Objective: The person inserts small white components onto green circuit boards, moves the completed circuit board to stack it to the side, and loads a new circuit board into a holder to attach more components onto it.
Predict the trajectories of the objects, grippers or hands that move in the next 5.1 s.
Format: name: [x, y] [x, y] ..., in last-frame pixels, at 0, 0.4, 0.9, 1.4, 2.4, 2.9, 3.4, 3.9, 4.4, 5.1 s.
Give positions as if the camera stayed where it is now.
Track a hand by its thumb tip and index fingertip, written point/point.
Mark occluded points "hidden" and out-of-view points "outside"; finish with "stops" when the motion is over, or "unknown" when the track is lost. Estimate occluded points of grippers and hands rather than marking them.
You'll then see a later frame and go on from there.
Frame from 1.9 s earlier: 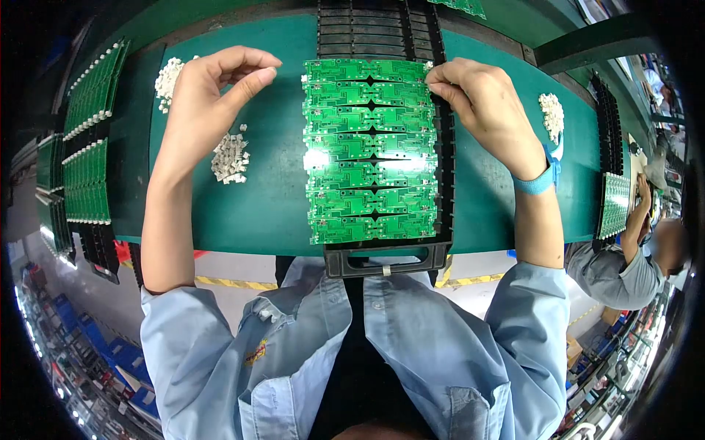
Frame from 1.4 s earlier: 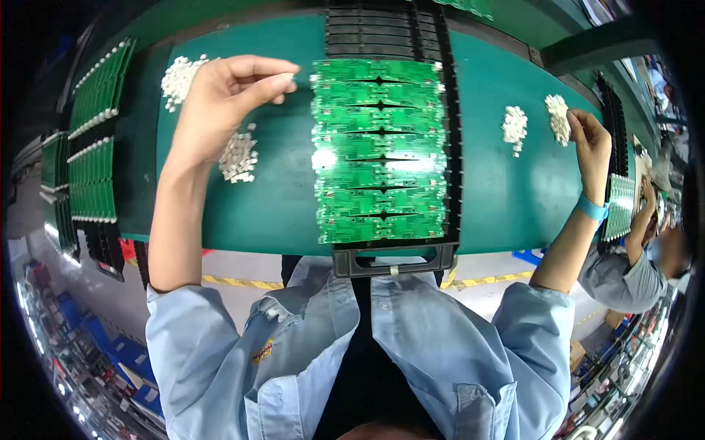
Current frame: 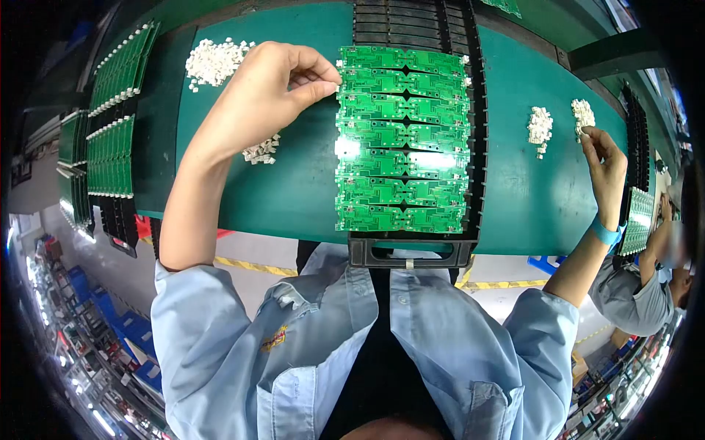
small white connector: [582, 131] [555, 105] [502, 90] [487, 94] [473, 106] stops
small white connector: hidden hidden hidden hidden [275, 38] [296, 54] [319, 82] [334, 107] [339, 112] [339, 115]
small white connector: hidden hidden hidden hidden hidden hidden hidden [582, 133] [564, 114] [531, 120]
left hand: [324, 88]/[326, 87] [329, 88]/[329, 84] [253, 47]/[252, 38] [247, 44]/[249, 39] [265, 44]/[266, 44] [283, 59]/[293, 51] [310, 86]/[320, 77] [317, 113]/[324, 104] [324, 118]/[331, 109] [262, 43]/[263, 33]
right hand: [584, 139]/[584, 129] [559, 113]/[555, 101] [513, 93]/[500, 83] [493, 100]/[487, 98] [479, 105]/[477, 106] [492, 99]/[494, 102] [586, 144]/[587, 143] [581, 137]/[580, 132] [569, 122]/[560, 109] [535, 117]/[527, 108]

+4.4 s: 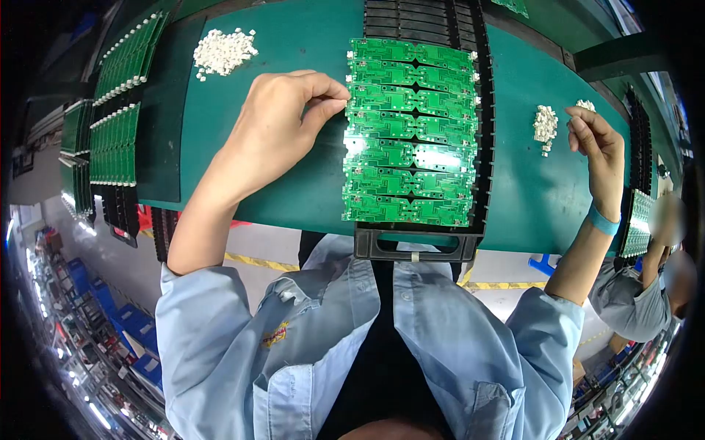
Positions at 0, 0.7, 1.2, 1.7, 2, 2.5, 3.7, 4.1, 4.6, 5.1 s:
small white connector: [569, 113] [537, 117] [525, 123] [514, 128] [518, 123] [507, 128] [512, 117] [515, 116] [487, 129] [484, 127]
small white connector: hidden hidden hidden [306, 55] [325, 76] [343, 124] [355, 130] stops
left hand: [333, 107]/[340, 99] [273, 33]/[273, 24] [248, 22]/[246, 21] [301, 51]/[315, 49] [318, 76]/[334, 72] [330, 129]/[338, 120] [344, 140]/[353, 125] [248, 73]/[255, 66] [240, 75]/[249, 67] [245, 79]/[253, 69]
right hand: [574, 121]/[566, 108] [541, 114]/[533, 105] [522, 133]/[519, 124] [519, 141]/[515, 133] [522, 130]/[516, 121] [517, 133]/[511, 126] [518, 128]/[514, 118] [523, 118]/[516, 110] [493, 128]/[490, 127] [488, 128]/[487, 127]

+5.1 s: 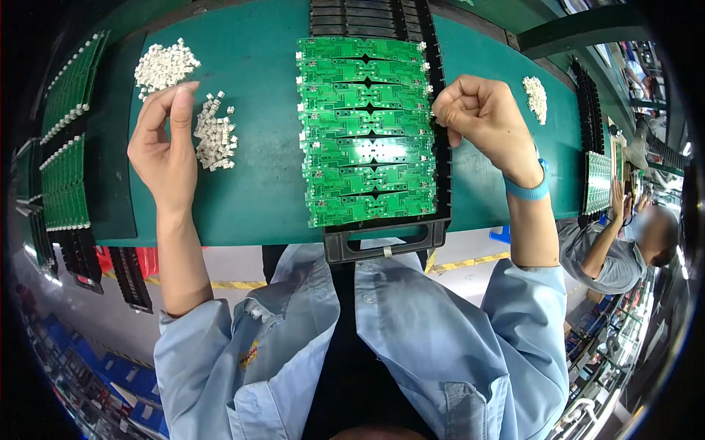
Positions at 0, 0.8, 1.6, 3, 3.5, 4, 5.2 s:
small white connector: hidden hidden hidden [543, 127] [455, 108] [436, 137] [433, 137]
small white connector: hidden hidden hidden hidden hidden [193, 63] [259, 112]
left hand: [187, 94]/[194, 83] [378, 250]/[404, 209] [451, 302]/[465, 299] [186, 67]/[188, 59] [189, 66]/[193, 58] [188, 70]/[190, 58] [254, 125]/[258, 111]
right hand: [437, 114]/[437, 114] [419, 311]/[410, 309] [467, 322]/[463, 324] [544, 136]/[545, 130] [464, 118]/[458, 110] [442, 137]/[437, 138] [451, 140]/[449, 142]

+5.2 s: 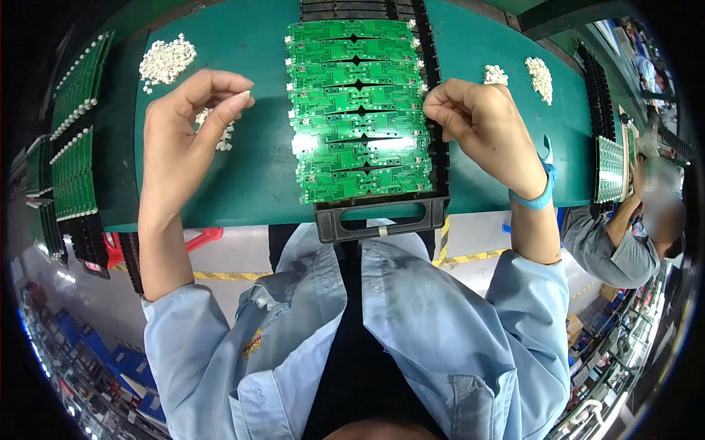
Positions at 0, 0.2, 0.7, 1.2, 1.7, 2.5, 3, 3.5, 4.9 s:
small white connector: [249, 92] [253, 96] [258, 112] [289, 141] [291, 140] [288, 145] stops
small white connector: hidden hidden hidden [545, 98] [541, 95] [466, 107] [431, 137] [428, 141] [418, 140]
left hand: [242, 104]/[247, 91] [244, 106]/[248, 93] [251, 119]/[254, 108] [281, 148]/[285, 139] [280, 147]/[283, 138] [186, 53]/[188, 47] [188, 51]/[189, 48] [186, 53]/[183, 53] [213, 119]/[218, 106]
right hand: [445, 114]/[443, 117] [441, 115]/[439, 116] [545, 93]/[547, 92] [547, 101]/[549, 98] [544, 99]/[538, 92] [468, 110]/[457, 100] [445, 137]/[441, 135] [444, 140]/[439, 138] [549, 107]/[551, 106]

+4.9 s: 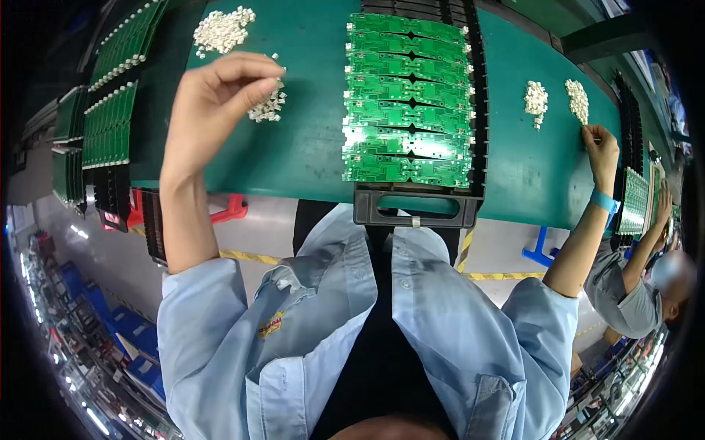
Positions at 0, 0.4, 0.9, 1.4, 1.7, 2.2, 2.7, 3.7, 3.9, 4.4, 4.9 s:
small white connector: [280, 79] [322, 141] [333, 157] [338, 143] [334, 139] [337, 140] [343, 142] stops
small white connector: hidden hidden [583, 128] [576, 128] [571, 126] [536, 133] [485, 152] [468, 160] stops
left hand: [272, 85]/[278, 74] [316, 146]/[322, 134] [326, 157]/[333, 144] [322, 148]/[330, 140] [321, 145]/[327, 137] [326, 145]/[332, 136] [328, 154]/[336, 139] [301, 139]/[301, 123] [282, 119]/[285, 105] [243, 21]/[244, 12] [252, 16]/[250, 16]
right hand: [584, 132]/[586, 131] [583, 136]/[584, 132] [581, 134]/[579, 125] [577, 134]/[576, 125] [572, 132]/[570, 120] [538, 137]/[534, 124] [489, 154]/[482, 147] [484, 166]/[474, 160] [476, 167]/[473, 163] [523, 147]/[523, 144] [523, 146]/[522, 144]

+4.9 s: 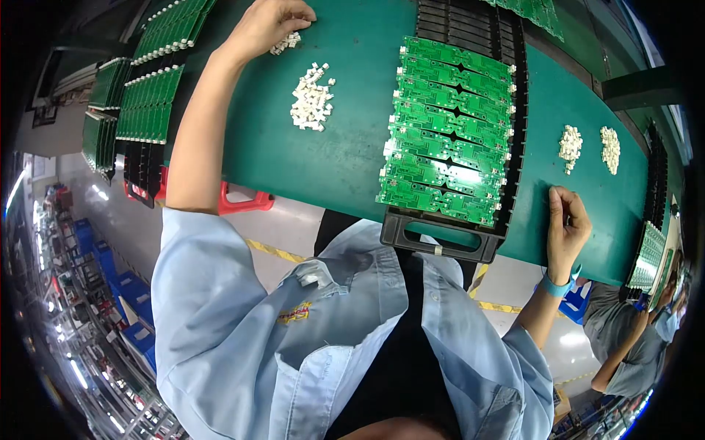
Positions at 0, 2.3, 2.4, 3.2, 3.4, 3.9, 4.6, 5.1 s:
green circuit board panel: [453, 124] [453, 124] [453, 124] [453, 124] [453, 124] [453, 124] [431, 119] [407, 82]
small white connector: [512, 88] [512, 88] [512, 88] [512, 88] [512, 88] [512, 88] [511, 87] [483, 27]
small white connector: [400, 70] [400, 70] [400, 70] [400, 70] [400, 70] [390, 69] [380, 68] [330, 47]
small white connector: [512, 109] [512, 109] [512, 109] [512, 109] [512, 109] [512, 109] [512, 109] [492, 52]
small white connector: [397, 93] [397, 93] [397, 93] [397, 93] [397, 93] [387, 92] [377, 91] [330, 71]
small white connector: [511, 132] [511, 132] [511, 132] [511, 132] [511, 132] [511, 132] [510, 132] [499, 80]
small white connector: [392, 119] [392, 119] [392, 119] [392, 119] [392, 119] [392, 119] [372, 114] [331, 98]
small white connector: [508, 156] [508, 156] [508, 156] [508, 156] [508, 156] [508, 156] [489, 149] [491, 100]
small white connector: [388, 145] [388, 145] [388, 145] [388, 145] [388, 145] [388, 145] [369, 141] [332, 128]
small white connector: [503, 181] [503, 181] [503, 181] [503, 181] [503, 181] [503, 181] [482, 171] [491, 130]
small white connector: [383, 173] [383, 173] [383, 173] [383, 173] [383, 173] [383, 173] [365, 168] [334, 161]
small white connector: [498, 206] [498, 206] [498, 206] [498, 206] [498, 206] [498, 206] [477, 198] [494, 164]
small white connector: hidden [379, 200] [379, 200] [380, 201] [377, 199] [376, 204] [364, 196] [336, 197]
left hand: [309, 20]/[306, 20] [361, 205]/[370, 194] [360, 203]/[370, 193] [359, 203]/[371, 192] [355, 204]/[366, 192] [403, 100]/[405, 84] [470, 57]/[447, 47] [422, 12]/[392, 6]

